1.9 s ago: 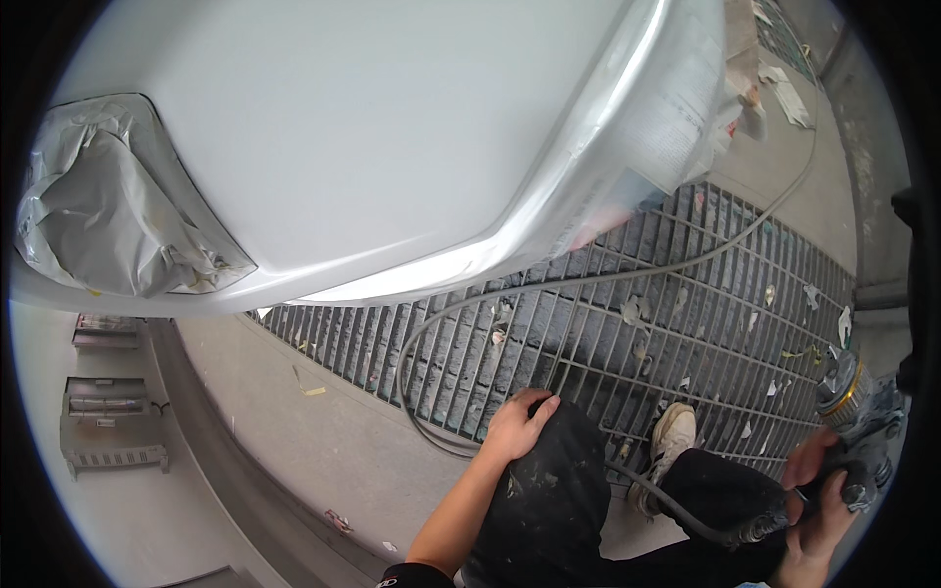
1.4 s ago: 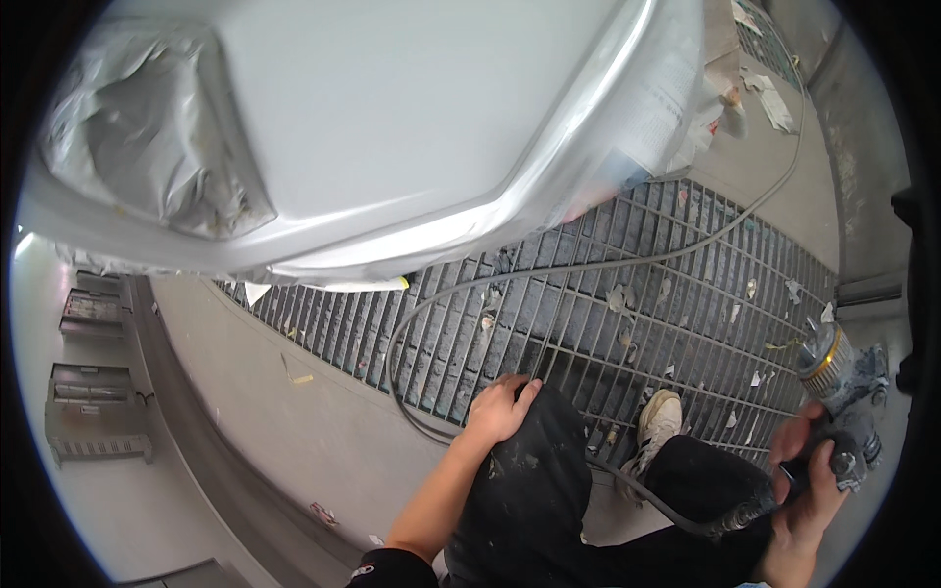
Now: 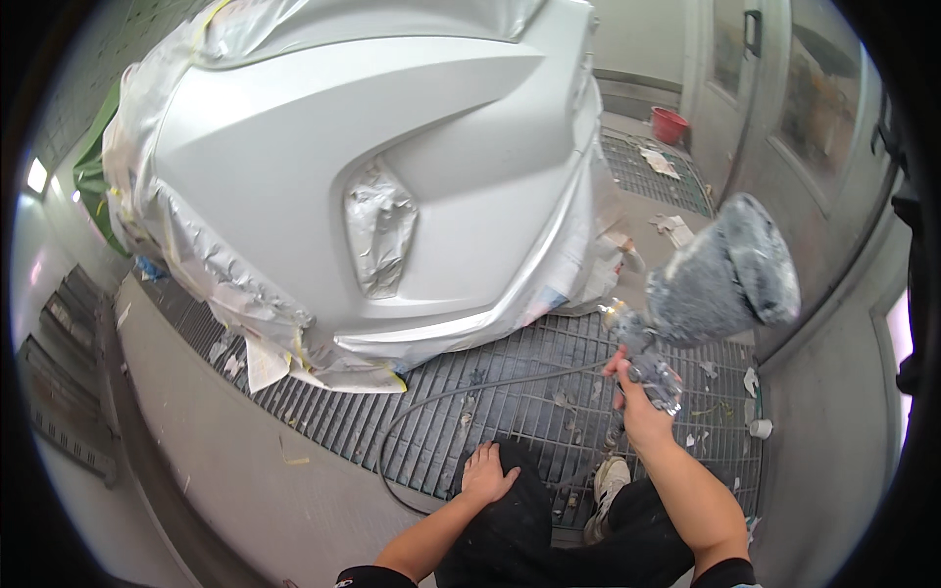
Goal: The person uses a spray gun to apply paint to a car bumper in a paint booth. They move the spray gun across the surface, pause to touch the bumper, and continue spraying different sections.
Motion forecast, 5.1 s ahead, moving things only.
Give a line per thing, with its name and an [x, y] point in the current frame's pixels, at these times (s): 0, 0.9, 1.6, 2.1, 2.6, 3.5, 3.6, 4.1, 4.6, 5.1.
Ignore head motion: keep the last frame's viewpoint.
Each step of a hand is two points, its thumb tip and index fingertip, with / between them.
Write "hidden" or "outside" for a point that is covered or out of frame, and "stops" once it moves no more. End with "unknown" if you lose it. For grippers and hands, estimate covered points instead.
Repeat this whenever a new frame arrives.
paint-stained spray gun with cup: [650, 341] [647, 350] [643, 357] [643, 360] [628, 370] [605, 375] [597, 383] [601, 387] [550, 414] [602, 452]
paint-stained cup lid: [765, 259] [736, 262] [733, 255] [740, 254] [735, 269] [681, 268] [650, 278] [670, 294] [539, 351] [622, 448]
long grey air hose: [426, 403] [475, 390] [462, 390] [448, 393] [454, 391] [490, 386] [480, 387] [484, 384] [436, 408] [478, 392]
left hand: [516, 469]/[492, 442] [598, 581]/[629, 570] [538, 586]/[596, 567] [592, 494]/[603, 500] [553, 466]/[542, 470] [515, 441]/[503, 419] [568, 416]/[538, 373] [530, 432]/[517, 420] [593, 427]/[551, 382] [627, 471]/[591, 429]
right hand: [620, 368]/[616, 365] [618, 381]/[614, 374] [619, 382]/[614, 374] [616, 390]/[615, 377] [606, 396]/[605, 392] [592, 403]/[592, 391] [583, 411]/[588, 389] [585, 414]/[586, 406] [560, 446]/[575, 402] [601, 470]/[647, 404]

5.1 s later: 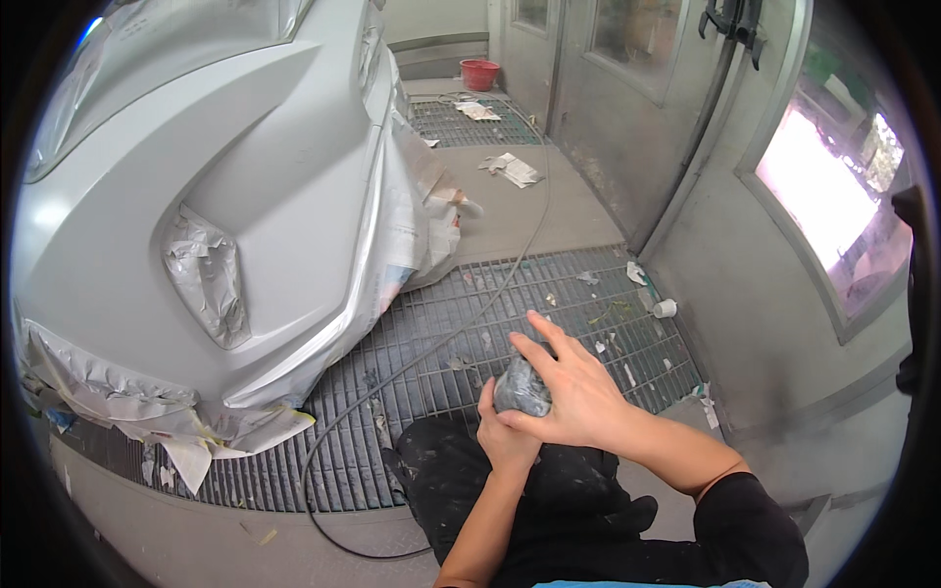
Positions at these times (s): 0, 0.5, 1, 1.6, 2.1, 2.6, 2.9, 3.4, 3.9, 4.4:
paint-stained spray gun with cup: [512, 397] [491, 413] [486, 391] [522, 399] [509, 378] [548, 369] [542, 348] [560, 355] [533, 335] [549, 364]
paint-stained cup lid: [526, 385] [509, 390] [512, 353] [535, 279] [526, 342] [553, 339] [545, 324] [566, 334] [535, 319] [557, 342]
long grey air hose: [368, 394] [394, 372] [416, 356] [392, 373] [374, 377] [324, 417] [312, 433] [303, 451] [296, 467] [294, 465]
left hand: [547, 403]/[490, 380] [535, 396]/[481, 371] [528, 383]/[477, 357] [519, 387]/[489, 364] [552, 377]/[494, 341] [575, 382]/[533, 325] [571, 361]/[518, 322] [582, 374]/[542, 321] [556, 351]/[506, 312] [572, 378]/[528, 322]
right hand: [514, 415]/[526, 337] [516, 419]/[479, 386] [514, 389]/[482, 338] [569, 260]/[484, 257] [541, 379]/[497, 325] [581, 366]/[526, 346] [556, 354]/[518, 303] [593, 363]/[538, 336] [544, 347]/[508, 295] [580, 368]/[531, 348]

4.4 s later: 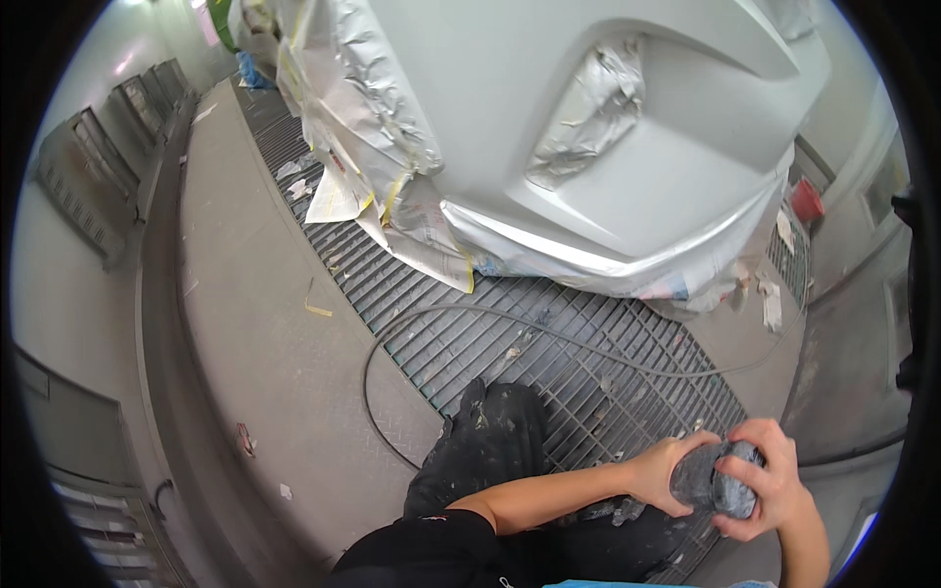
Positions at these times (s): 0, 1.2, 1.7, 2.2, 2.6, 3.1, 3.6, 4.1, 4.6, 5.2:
paint-stained spray gun with cup: [691, 479] [709, 426] [639, 438] [614, 457] [673, 472] [710, 439] [726, 395] [765, 385] [730, 364] [733, 349]
paint-stained cup lid: [738, 479] [767, 350] [708, 462] [701, 475] [742, 476] [757, 433] [795, 395] [878, 361] [861, 348] hidden
long grey air hose: [434, 307] [623, 354] [713, 405] [695, 385] [625, 339] [555, 319] [561, 335] [627, 348] [635, 348] [658, 325]
left hand: [688, 507]/[717, 435] [717, 454]/[735, 404] [660, 450]/[669, 416] [646, 488]/[678, 435] [669, 518]/[711, 444] [707, 466]/[714, 392] [753, 446]/[743, 322] [494, 442]/[466, 404] [481, 453]/[481, 439] unknown
right hand: [719, 512]/[726, 464] [797, 343]/[779, 320] [682, 478]/[727, 428] [684, 506]/[705, 451] [722, 504]/[734, 452] [725, 455]/[776, 404] [657, 441]/[673, 413] [726, 398]/[726, 382] [701, 380]/[694, 366] [706, 374]/[700, 355]

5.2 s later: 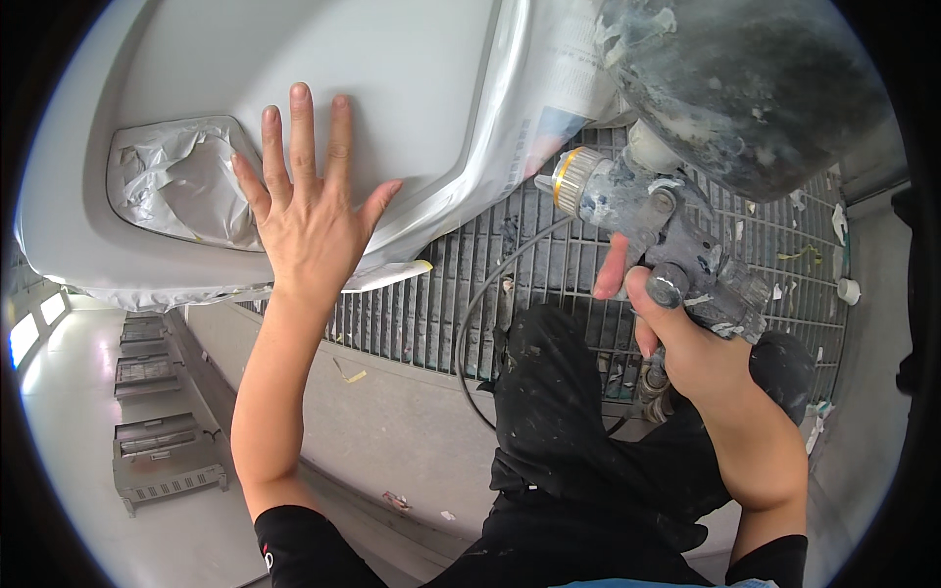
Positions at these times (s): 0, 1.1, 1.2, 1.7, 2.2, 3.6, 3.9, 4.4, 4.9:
long grey air hose: [493, 275] [481, 271] [481, 271] [479, 268] [479, 268] [479, 261] stops
right hand: [631, 276]/[611, 243] [629, 271]/[618, 225] [630, 271]/[617, 223] [628, 265]/[614, 245] [631, 275]/[615, 238] [635, 274]/[620, 233] [634, 274]/[619, 234] [632, 273]/[618, 249] [636, 275]/[623, 241]

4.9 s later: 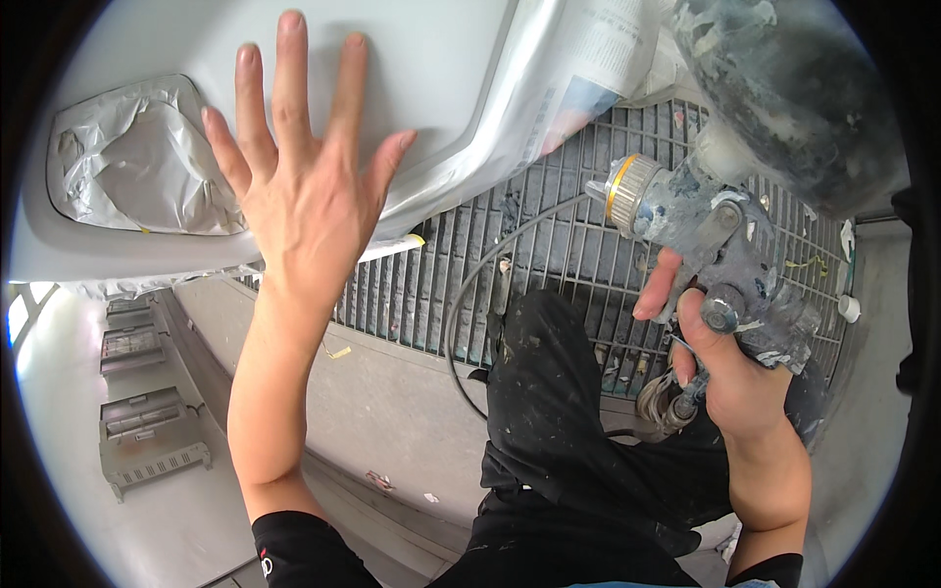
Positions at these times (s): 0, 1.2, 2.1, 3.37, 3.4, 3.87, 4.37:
paint-stained spray gun with cup: [723, 203] [722, 200] [715, 203] [704, 197] [704, 197] [739, 179] [779, 180]
long grey air hose: [482, 260] [489, 256] [477, 265] [472, 260] [471, 260] [467, 270] [468, 276]
left hand: [405, 138]/[366, 56] [400, 157]/[354, 78] [392, 187]/[374, 123] [418, 167]/[377, 63] [417, 164]/[377, 61] [738, 401]/[731, 418] [779, 326]/[805, 332]
right hand: [681, 298]/[664, 250] [683, 294]/[665, 251] [682, 290]/[662, 255] [671, 285]/[654, 252] [670, 285]/[653, 252] [693, 239]/[685, 223] [724, 199]/[754, 178]

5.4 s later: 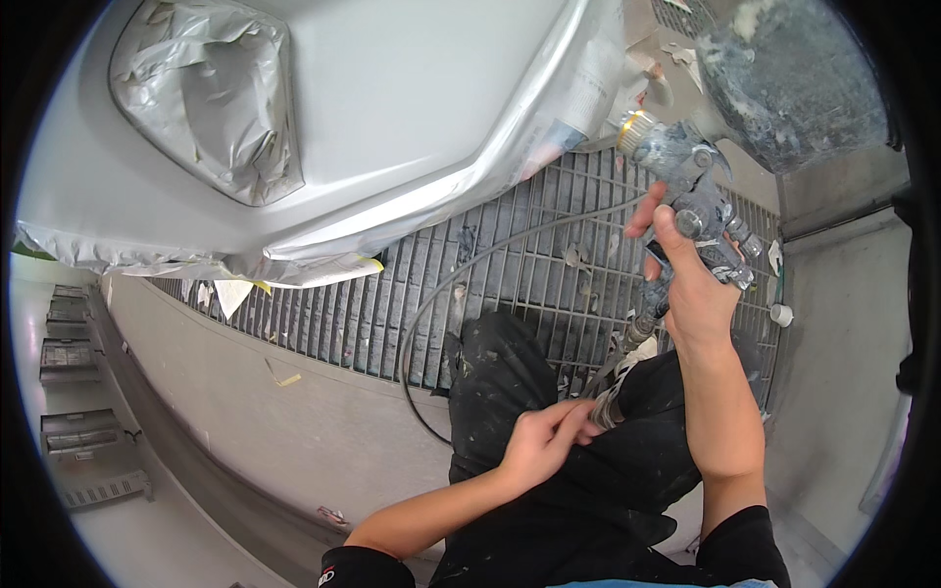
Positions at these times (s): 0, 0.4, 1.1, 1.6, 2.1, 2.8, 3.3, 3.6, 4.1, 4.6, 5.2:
paint-stained spray gun with cup: [700, 162] [621, 126] [617, 150] [766, 156] [732, 168] [652, 141] [738, 173] [743, 197] [760, 259] [740, 282] [687, 192]
paint-stained cup lid: hidden hidden [810, 25] hidden hidden hidden hidden hidden hidden [896, 190] [774, 32]
long grey air hose: [453, 275] [458, 257] [471, 266] [484, 259] [525, 239] [496, 256] [501, 280] [494, 319] [485, 328] [471, 326] [587, 328]
left hand: [589, 410]/[602, 405] [541, 439]/[546, 435] [536, 429]/[544, 429] [546, 430]/[540, 449] [546, 421]/[541, 449] [552, 423]/[539, 444] [557, 418]/[542, 437] [561, 420]/[544, 437] [568, 433]/[549, 448] [573, 435]/[553, 450] [562, 427]/[548, 444]
right hand: [656, 213]/[650, 190] [595, 194]/[579, 181] [598, 212]/[582, 197] [743, 185]/[724, 168] [703, 212]/[681, 190] [626, 193]/[611, 177] [709, 207]/[694, 190] [704, 235]/[696, 211] [721, 302]/[716, 268] [697, 328]/[702, 291] [668, 265]/[659, 252]

